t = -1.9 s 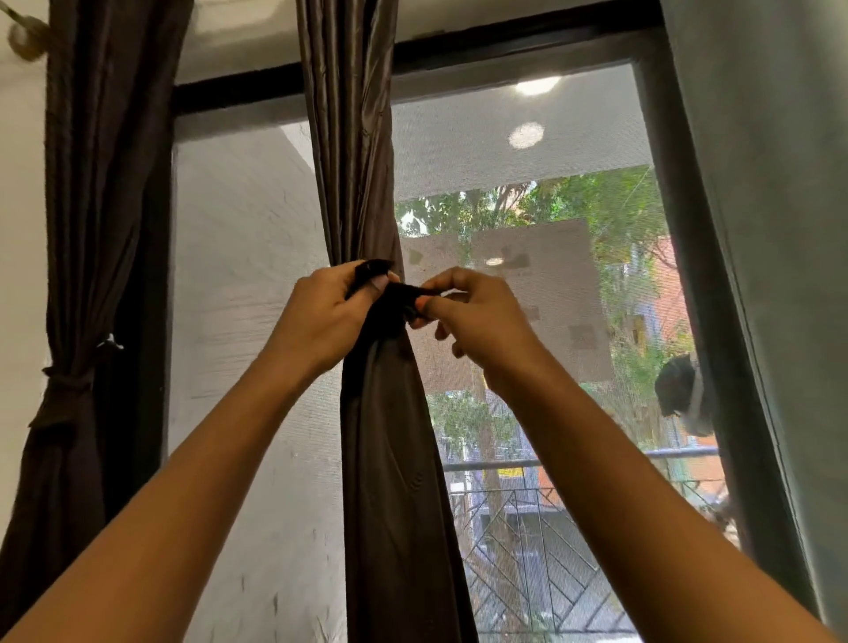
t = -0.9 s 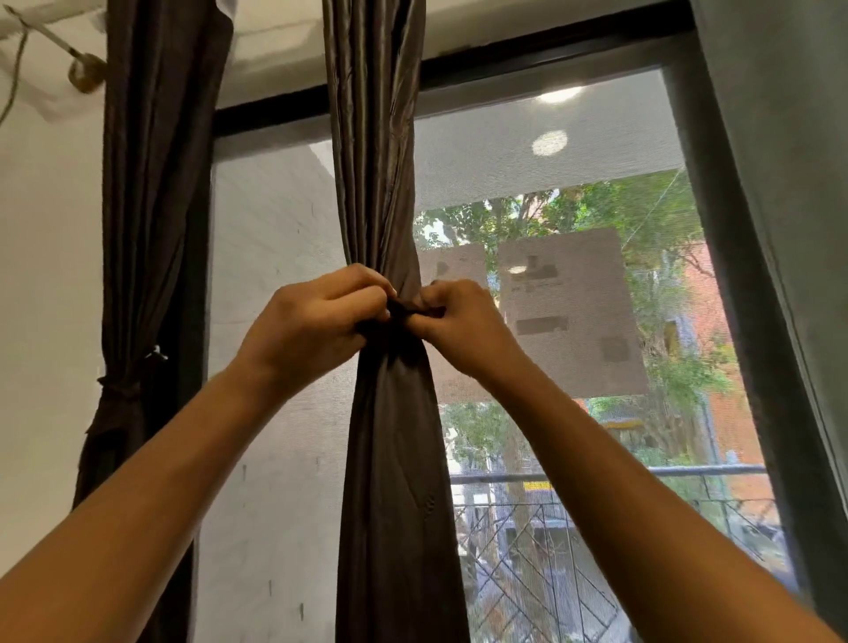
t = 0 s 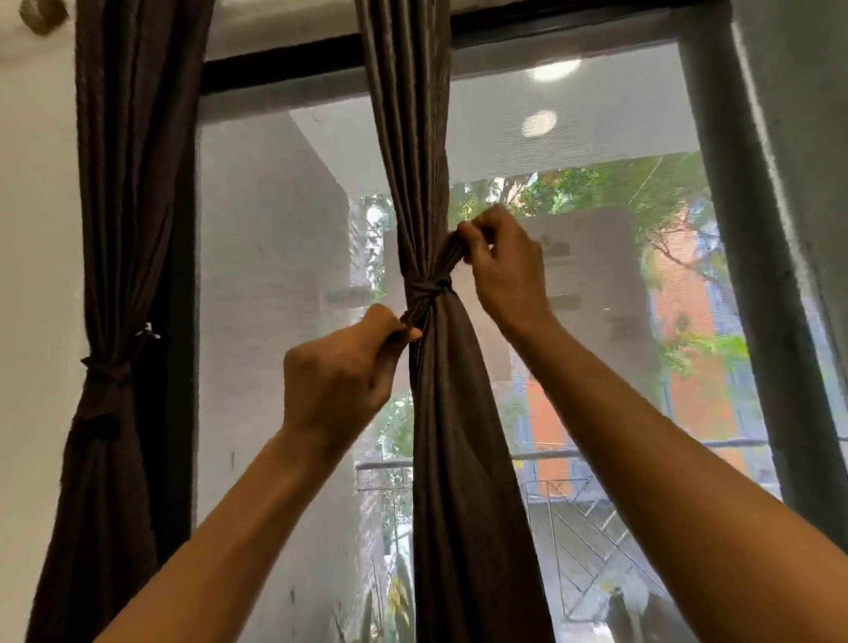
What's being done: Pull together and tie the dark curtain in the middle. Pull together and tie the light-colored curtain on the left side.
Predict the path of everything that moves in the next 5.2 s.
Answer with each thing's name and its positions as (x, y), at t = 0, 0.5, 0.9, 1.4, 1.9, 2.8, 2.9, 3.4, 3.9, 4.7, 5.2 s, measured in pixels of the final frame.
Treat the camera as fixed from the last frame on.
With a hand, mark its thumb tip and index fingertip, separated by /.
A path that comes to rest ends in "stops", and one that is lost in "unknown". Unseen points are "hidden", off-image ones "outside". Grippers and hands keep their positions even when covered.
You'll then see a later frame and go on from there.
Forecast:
dark brown curtain: (444, 338) (455, 362) (467, 357) outside stops
dark fabric tieback strap: (427, 285) (413, 307) (418, 303) (447, 308) hidden hidden hidden hidden hidden hidden hidden
pale grey-green curtain: (808, 159) (808, 159) (808, 159) (808, 159) outside outside outside outside outside outside (783, 117)
left hand: (415, 325)/(399, 332) (431, 327)/(400, 319) (410, 329)/(393, 359) (620, 284)/(602, 297) outside/(833, 9) outside outside outside outside outside outside
right hand: (466, 218)/(467, 234) (423, 285)/(427, 288) (467, 247)/(474, 260) (681, 268)/(725, 290) outside outside outside outside outside outside outside

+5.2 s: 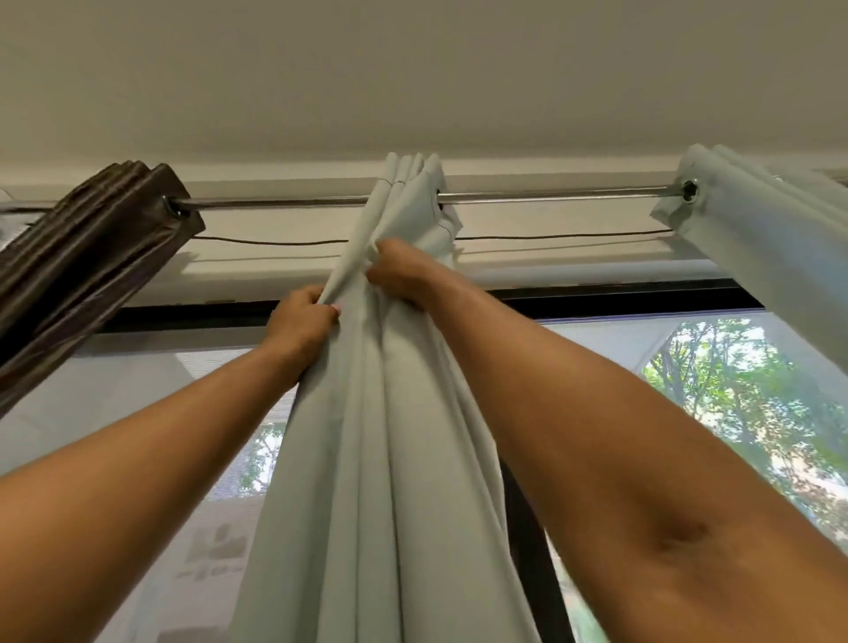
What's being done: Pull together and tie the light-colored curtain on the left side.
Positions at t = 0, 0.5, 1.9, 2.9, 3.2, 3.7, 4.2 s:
pale grey-green curtain: (384, 424) (499, 525) hidden hidden hidden hidden hidden
left hand: (341, 306)/(350, 298) (473, 436)/(450, 387) unknown
right hand: (377, 267)/(375, 269) (509, 461)/(519, 368) outside unknown

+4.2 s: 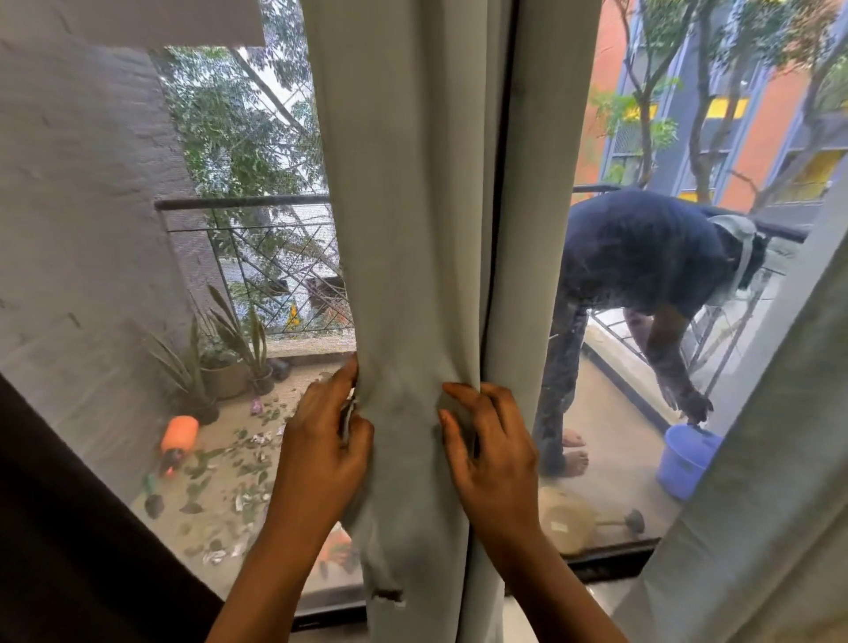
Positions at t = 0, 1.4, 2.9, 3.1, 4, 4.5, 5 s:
pale grey-green curtain: (450, 318) (449, 340) (450, 325) (451, 330) (454, 333) (467, 333) (481, 316)
left hand: (368, 409)/(366, 345) (388, 428)/(377, 397) (395, 409)/(392, 395) (389, 418)/(391, 399) (402, 421)/(388, 403) (413, 407)/(406, 398) (395, 396)/(390, 388)
right hand: (450, 406)/(454, 376) (394, 454)/(385, 436) (416, 438)/(412, 407) (412, 440)/(409, 407) (406, 443)/(391, 413) (509, 394)/(559, 345) (455, 379)/(493, 358)

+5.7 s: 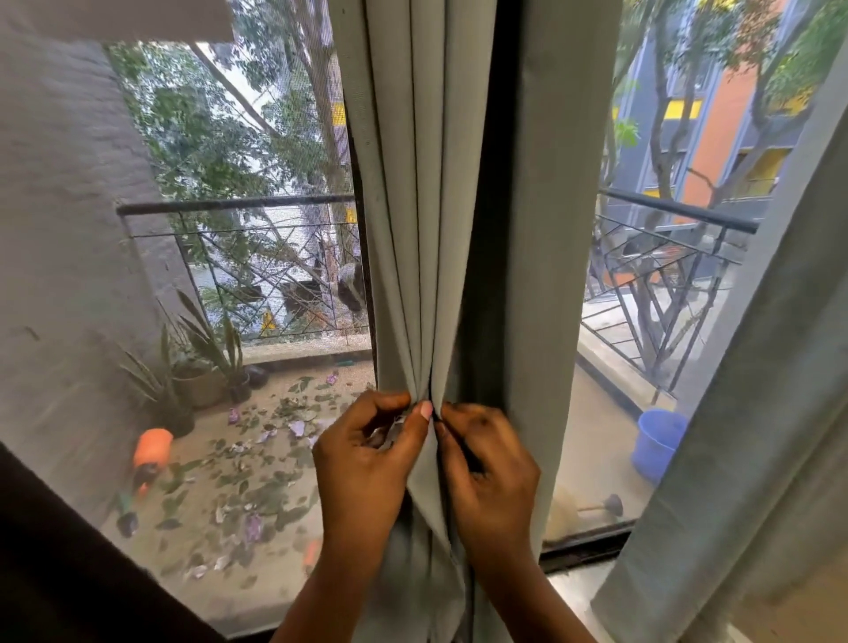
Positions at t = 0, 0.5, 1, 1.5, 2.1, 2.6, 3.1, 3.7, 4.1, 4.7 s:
pale grey-green curtain: (470, 318) (470, 318) (458, 306) (423, 296) (438, 311) (452, 309) (470, 350) (524, 343) (526, 337) (436, 340)
left hand: (423, 409)/(419, 407) (426, 399)/(415, 379) (403, 387)/(400, 376) (407, 396)/(400, 379) (429, 416)/(418, 393) (445, 407)/(435, 395) (464, 445)/(440, 428) (535, 470)/(523, 449) (546, 479)/(525, 453) (436, 456)/(425, 447)
right hand: (444, 425)/(440, 395) (433, 418)/(419, 389) (527, 375)/(553, 342) (424, 426)/(423, 382) (443, 414)/(441, 400) (487, 429)/(472, 411) (525, 382)/(538, 372) (562, 498)/(549, 447) (560, 519)/(526, 480) (499, 454)/(497, 462)

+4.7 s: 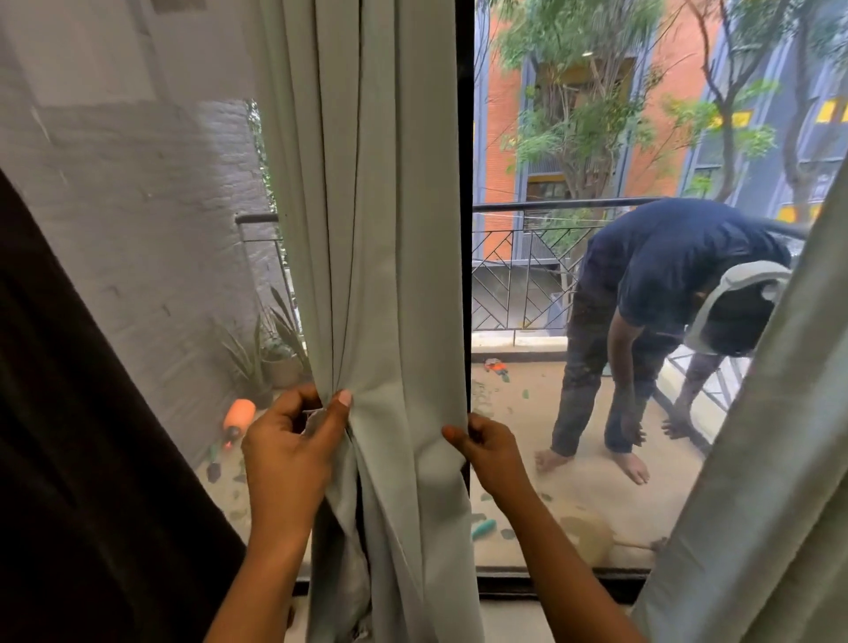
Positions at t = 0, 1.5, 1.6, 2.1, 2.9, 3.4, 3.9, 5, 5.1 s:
pale grey-green curtain: (384, 318) (409, 320) (410, 318) (386, 313) (389, 307) (408, 306) (418, 304) (398, 312) (403, 313)
left hand: (343, 391)/(342, 386) (405, 393)/(406, 386) (405, 393)/(405, 385) (382, 384)/(383, 374) (364, 374)/(358, 373) (422, 404)/(414, 397) (413, 384)/(391, 380) (407, 387)/(389, 385) (401, 391)/(380, 387)
right hand: (437, 421)/(453, 437) (424, 420)/(419, 396) (424, 419)/(419, 396) (437, 404)/(425, 386) (452, 373)/(460, 369) (419, 405)/(426, 400) (477, 393)/(484, 398) (432, 400)/(434, 386) (458, 398)/(459, 390)

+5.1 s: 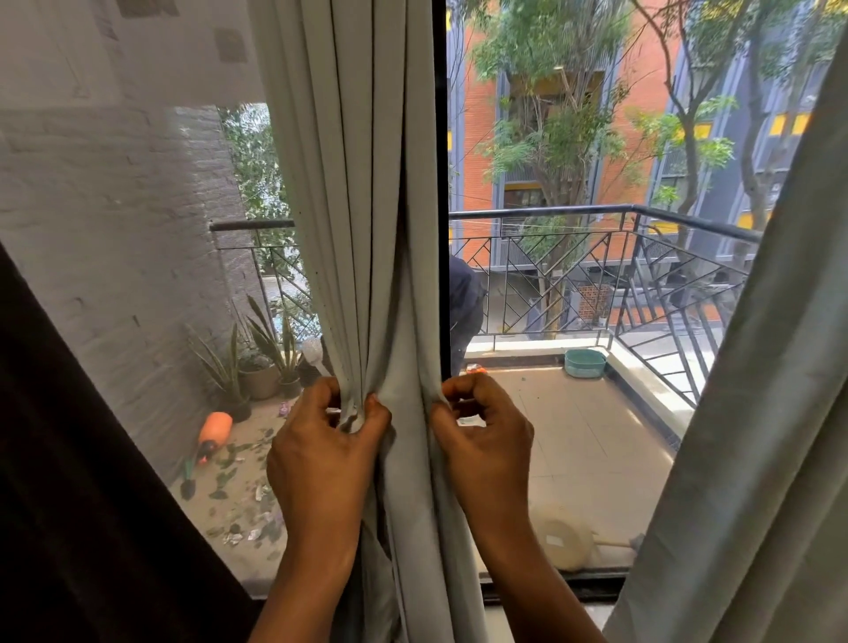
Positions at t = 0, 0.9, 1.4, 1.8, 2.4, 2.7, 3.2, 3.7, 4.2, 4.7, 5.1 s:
pale grey-green curtain: (379, 318) (381, 319) (376, 312) (370, 311) (349, 306) (357, 303) (360, 308) (361, 311) (356, 302) (345, 306) (328, 303)
left hand: (377, 396)/(357, 393) (388, 404)/(388, 404) (399, 404)/(384, 387) (376, 389)/(372, 378) (316, 378)/(312, 374) (345, 389)/(333, 392) (369, 392)/(355, 390) (377, 395)/(367, 397) (338, 405)/(353, 384) (317, 402)/(330, 387) (306, 391)/(316, 366)
right hand: (434, 401)/(436, 393) (401, 415)/(403, 407) (398, 433)/(386, 395) (420, 418)/(390, 405) (416, 370)/(422, 373) (415, 403)/(416, 399) (410, 421)/(413, 427) (390, 424)/(390, 426) (351, 410)/(365, 399) (316, 409)/(343, 400) (313, 405)/(333, 403)

